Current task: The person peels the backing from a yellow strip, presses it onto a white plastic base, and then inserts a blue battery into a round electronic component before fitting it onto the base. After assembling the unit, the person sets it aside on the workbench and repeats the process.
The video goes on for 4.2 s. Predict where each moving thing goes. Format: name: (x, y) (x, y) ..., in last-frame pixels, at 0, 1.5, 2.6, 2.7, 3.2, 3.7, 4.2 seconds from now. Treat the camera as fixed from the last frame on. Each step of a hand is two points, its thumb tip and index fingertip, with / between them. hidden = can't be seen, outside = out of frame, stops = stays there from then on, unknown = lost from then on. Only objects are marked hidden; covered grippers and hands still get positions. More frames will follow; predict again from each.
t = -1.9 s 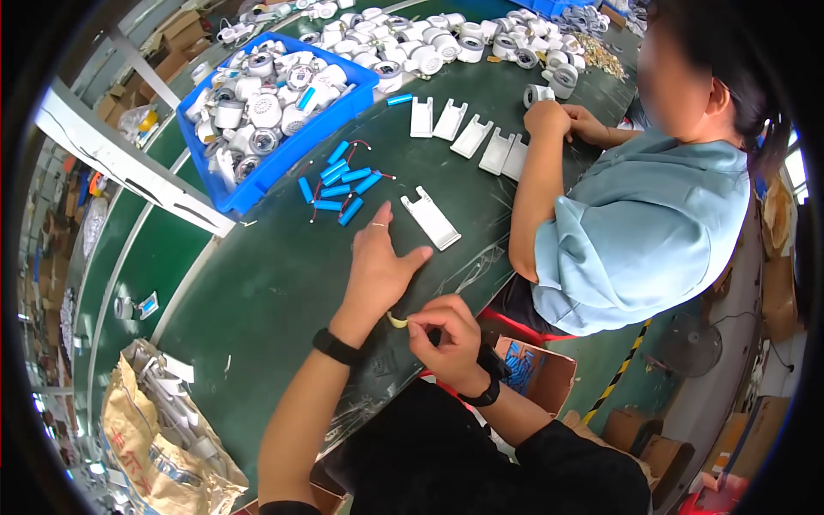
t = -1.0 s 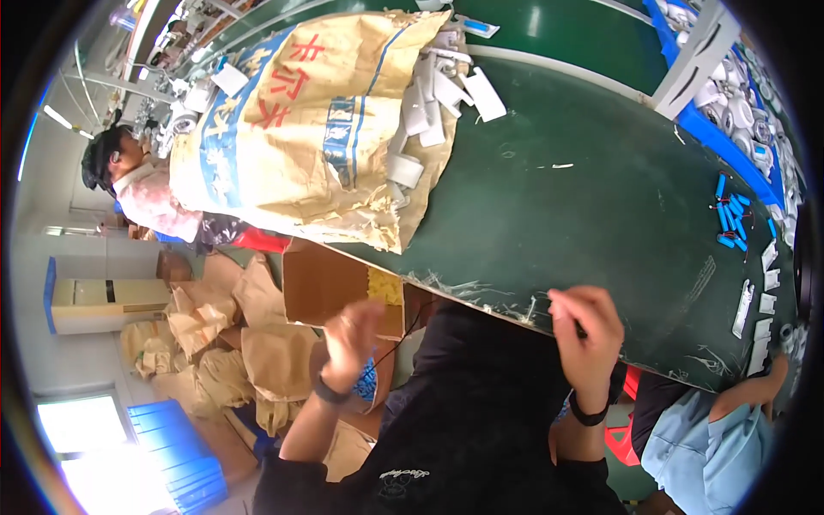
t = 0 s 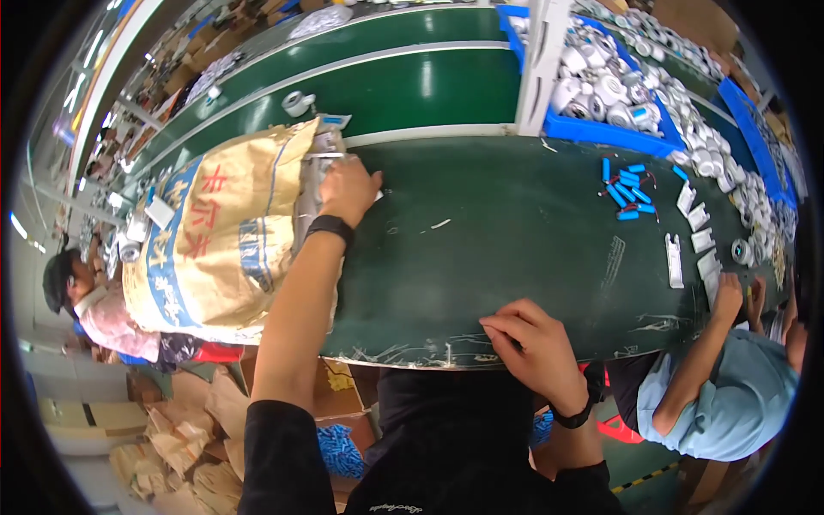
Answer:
white plastic base: (373, 193) (452, 192) (455, 196) (455, 196) (547, 235) (656, 263) (656, 263)
yellow backing strip: hidden (453, 197) (457, 200) (457, 200) (554, 285) (615, 321) hidden
left hand: (377, 176)/(352, 167) (432, 175)/(468, 183) (436, 177)/(470, 182) (437, 177)/(471, 182) (525, 208)/(549, 210) (627, 253)/(620, 230) (411, 383)/(419, 373)
right hand: (492, 329)/(487, 321) (462, 218)/(460, 209) (465, 220)/(464, 211) (465, 221)/(465, 212) (566, 304)/(585, 300) (617, 329)/(624, 328) (479, 363)/(473, 357)

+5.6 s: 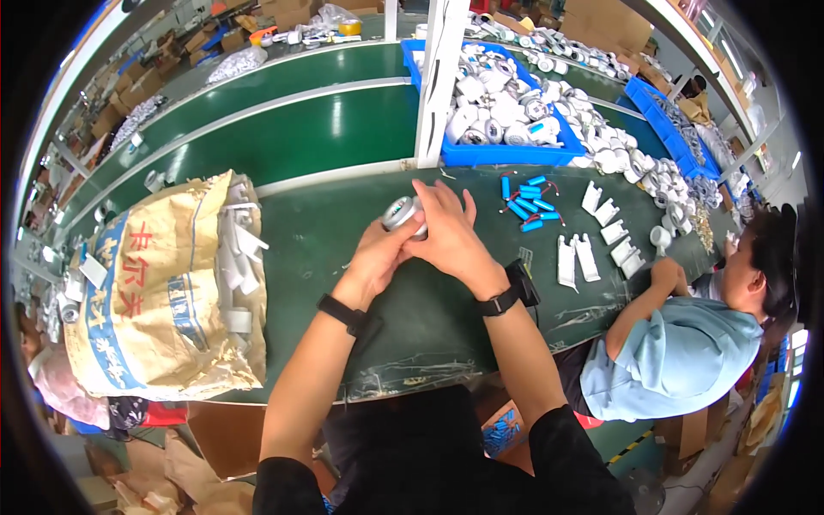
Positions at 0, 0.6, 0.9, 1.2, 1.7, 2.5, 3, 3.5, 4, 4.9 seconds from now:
round white component wired to base with blue battery: (404, 216) (338, 208) (330, 193) (327, 173) (323, 136) (316, 137) (314, 137) (302, 142) (236, 154) (236, 154)
white plastic base: hidden hidden hidden hidden hidden hidden hidden hidden (258, 237) (354, 290)
left hand: (419, 215)/(416, 214) (359, 224)/(342, 194) (348, 210)/(333, 179) (345, 190)/(330, 156) (334, 151)/(319, 127) (326, 147)/(309, 125) (323, 146)/(306, 127) (300, 143)/(274, 128) (240, 264)/(233, 228) (323, 266)/(366, 257)
right hand: (410, 243)/(418, 187) (386, 210)/(388, 191) (380, 194)/(386, 184) (378, 172)/(383, 163) (370, 134)/(367, 126) (356, 128)/(352, 121) (351, 127)/(347, 121) (332, 156)/(331, 146) (272, 246)/(271, 239) (371, 318)/(364, 307)

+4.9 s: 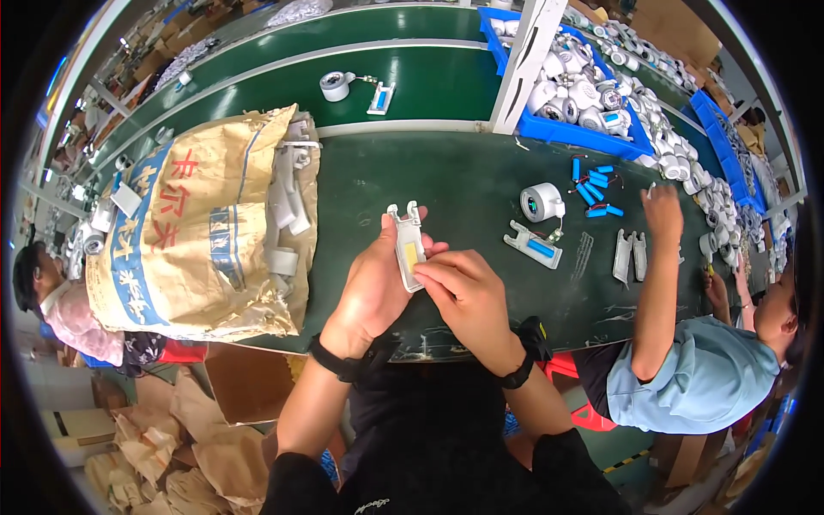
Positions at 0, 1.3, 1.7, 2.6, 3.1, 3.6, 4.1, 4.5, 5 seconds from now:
white plastic base: (409, 247) (435, 262) (592, 261) (614, 255) stops
yellow backing strip: (411, 255) (459, 262) (606, 299) (601, 302) hidden hidden hidden hidden hidden
white plastic base: hidden hidden hidden hidden hidden hidden hidden (279, 181) (397, 189)
left hand: (381, 217)/(427, 213) (410, 227)/(450, 229) (586, 230)/(590, 240) (608, 308)/(611, 285) (329, 391)/(329, 383) (287, 377)/(274, 362) (343, 371)/(348, 319) (290, 210)/(268, 184) (384, 204)/(380, 176)
right hand: (424, 279)/(420, 266) (483, 278)/(485, 269) (605, 313)/(609, 309) (607, 308)/(599, 300) (471, 365)/(465, 357) (529, 371)/(524, 363) (527, 358)/(522, 352) (533, 394)/(534, 388) (426, 210)/(429, 189)

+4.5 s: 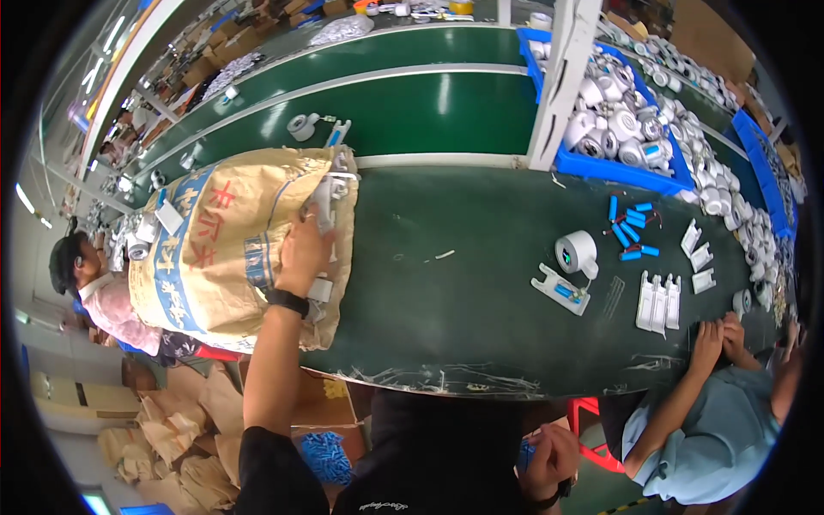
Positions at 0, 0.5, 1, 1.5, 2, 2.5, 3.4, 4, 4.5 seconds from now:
white plastic base: (322, 206) (430, 228) (458, 220) (461, 226) (462, 229) (463, 231) (610, 309) (629, 299) (634, 303)
yellow backing strip: hidden (429, 239) (458, 224) (462, 228) (462, 230) (463, 234) (598, 407) (595, 410) hidden
left hand: (331, 235)/(311, 208) (417, 241)/(415, 212) (442, 199)/(469, 196) (447, 206)/(472, 207) (448, 208)/(472, 204) (448, 211)/(475, 203) (608, 291)/(610, 286) (614, 327)/(619, 271) (403, 428)/(409, 410)
right hand: (543, 435)/(545, 430) (454, 252)/(461, 229) (483, 236)/(487, 222) (468, 252)/(467, 240) (469, 251)/(468, 241) (471, 254)/(473, 243) (590, 419)/(604, 422) (589, 422)/(604, 423) (472, 419)/(466, 406)

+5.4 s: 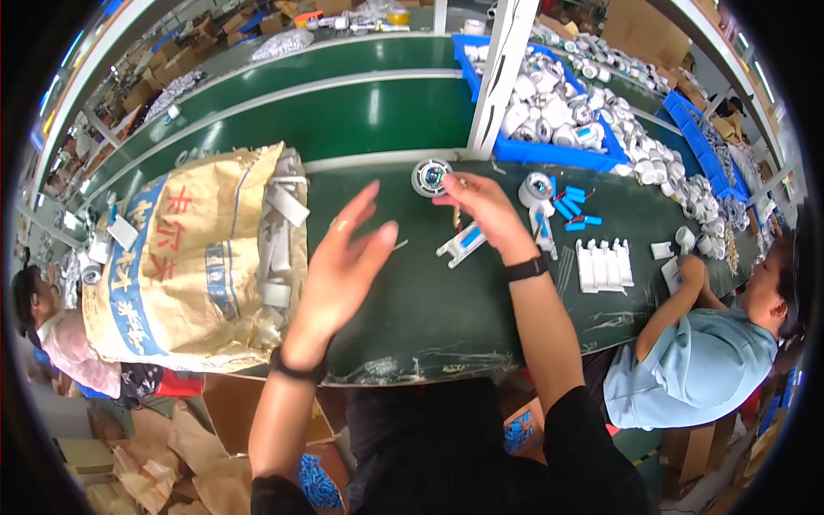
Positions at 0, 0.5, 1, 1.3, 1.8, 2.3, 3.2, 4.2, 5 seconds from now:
round white component wired to base with blue battery: (433, 178) (399, 160) (387, 162) (386, 161) (390, 156) (389, 156) (389, 154) (339, 103) (321, 86)
round white component wired to base with blue battery: hidden hidden hidden hidden hidden hidden hidden (472, 196) (449, 190)
left hand: (395, 235)/(367, 190) (393, 162)/(392, 155) (374, 168)/(379, 152) stops
right hand: (446, 179)/(435, 181) (418, 216)/(429, 195) (415, 209)/(416, 203) (415, 216)/(403, 219) (431, 205)/(438, 193) (430, 206)/(436, 195) (429, 208)/(437, 195) (405, 236)/(397, 213) (439, 209)/(457, 170)

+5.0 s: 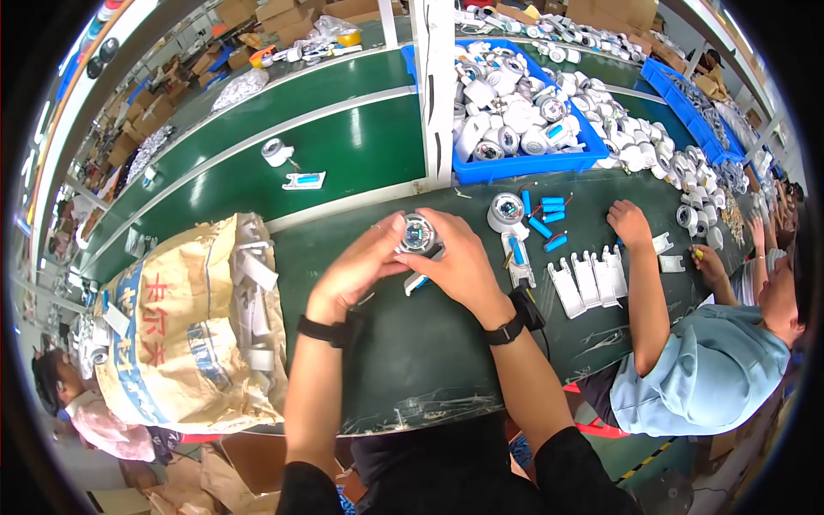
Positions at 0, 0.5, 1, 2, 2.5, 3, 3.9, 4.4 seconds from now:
round white component wired to base with blue battery: (416, 234) (354, 235) (337, 237) (341, 240) (342, 240) (344, 241) (349, 241) (344, 183)
left hand: (398, 216)/(410, 219) (326, 233)/(366, 227) (306, 237)/(342, 229) (309, 238)/(349, 225) (313, 238)/(344, 222) (315, 237)/(348, 229) unknown
right hand: (408, 257)/(422, 211) (388, 269)/(394, 243) (413, 280)/(409, 245) (402, 256)/(406, 241) (400, 255)/(407, 246) (402, 259)/(406, 249) (405, 261)/(408, 250) (416, 239)/(420, 219)

